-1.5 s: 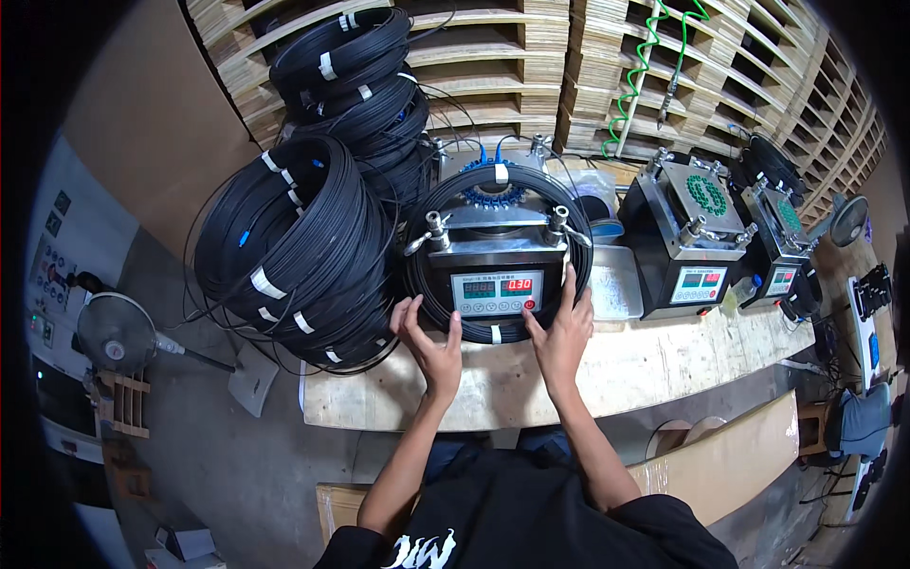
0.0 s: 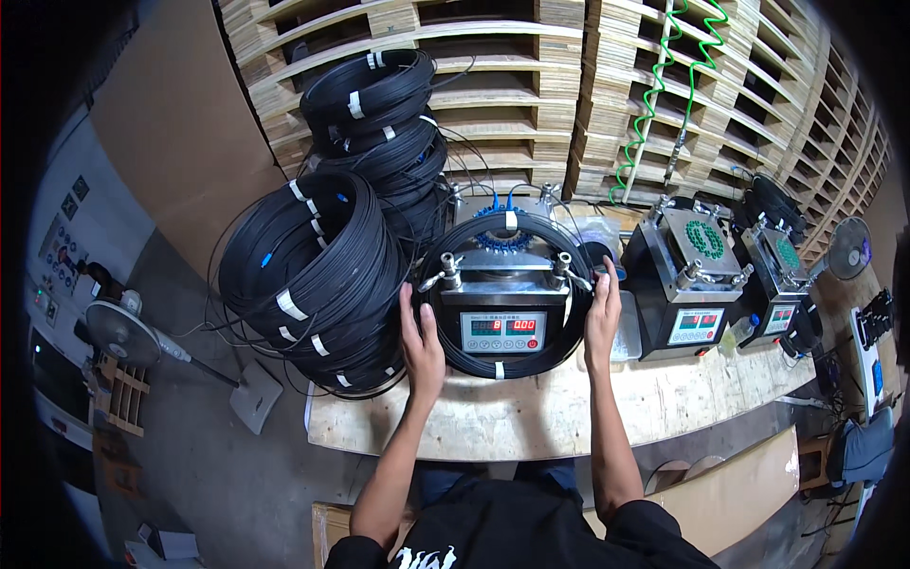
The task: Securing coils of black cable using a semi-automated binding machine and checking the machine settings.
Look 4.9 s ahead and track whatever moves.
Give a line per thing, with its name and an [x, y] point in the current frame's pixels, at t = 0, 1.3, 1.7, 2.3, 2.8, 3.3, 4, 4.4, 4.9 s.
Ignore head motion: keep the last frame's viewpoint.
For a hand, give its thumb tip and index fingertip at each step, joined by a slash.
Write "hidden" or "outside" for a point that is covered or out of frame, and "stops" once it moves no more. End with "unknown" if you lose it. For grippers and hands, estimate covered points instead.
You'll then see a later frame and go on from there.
left hand: [424, 310]/[404, 287] [443, 192]/[438, 198] [447, 182]/[446, 198] [445, 181]/[448, 190] [454, 162]/[450, 163] [468, 196]/[467, 203] [466, 199]/[460, 201] stops
right hand: [605, 276]/[605, 260] [586, 183]/[584, 192] [548, 182]/[556, 198] [546, 180]/[545, 182] [580, 169]/[577, 170] [565, 187]/[564, 187] [555, 185]/[548, 191] stops

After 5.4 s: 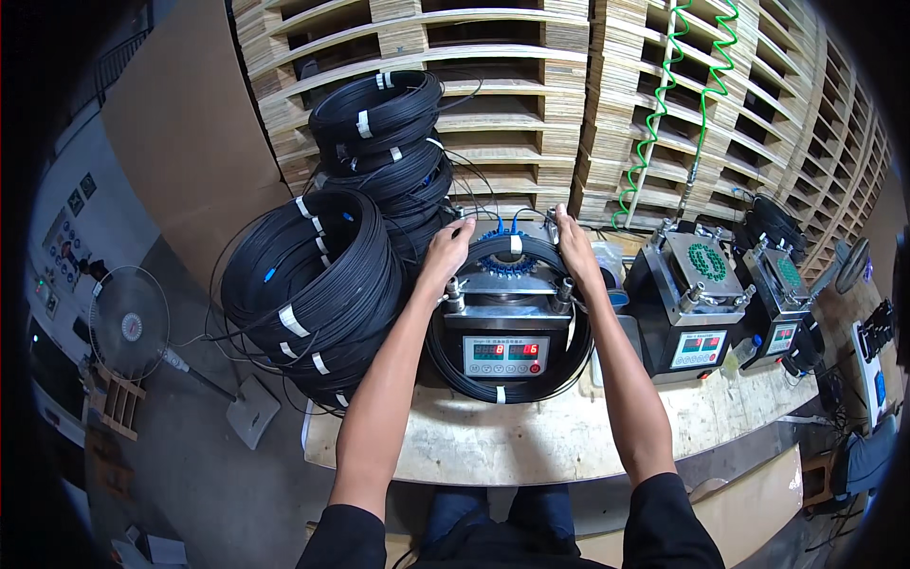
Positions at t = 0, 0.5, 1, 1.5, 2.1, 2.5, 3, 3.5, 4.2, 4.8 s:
left hand: [469, 219]/[465, 224] [468, 217]/[469, 226] [473, 213]/[484, 235] [480, 217]/[475, 240] [483, 217]/[480, 243] [463, 210]/[481, 229] [471, 214]/[486, 232] [472, 214]/[483, 232] [468, 215]/[475, 230] [471, 215]/[476, 227]
right hand: [560, 208]/[555, 217] [559, 206]/[556, 217] [560, 207]/[554, 218] [555, 208]/[553, 223] [556, 206]/[551, 222] [548, 205]/[537, 238] [535, 218]/[544, 238] [545, 212]/[538, 226] [552, 210]/[551, 219] [555, 209]/[554, 215]

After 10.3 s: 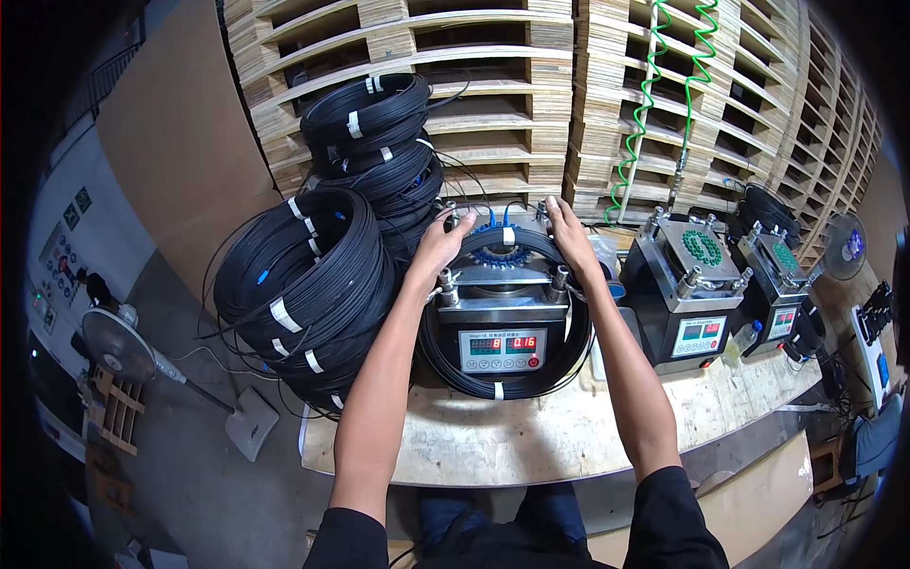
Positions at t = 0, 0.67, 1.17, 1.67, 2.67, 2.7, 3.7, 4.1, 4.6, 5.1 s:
left hand: [473, 212]/[455, 214] [467, 213]/[457, 220] [462, 212]/[457, 220] [466, 212]/[467, 222] [451, 197]/[448, 214] [451, 197]/[448, 215] [439, 195]/[446, 215] [434, 196]/[449, 213] [443, 198]/[447, 214] [450, 198]/[445, 203]
right hand: [551, 198]/[546, 203] [555, 199]/[547, 207] [549, 199]/[545, 217] [550, 199]/[547, 212] [565, 195]/[556, 203] [566, 195]/[555, 202] [579, 184]/[555, 215] [575, 185]/[557, 201] [562, 188]/[555, 200] [563, 187]/[558, 193]

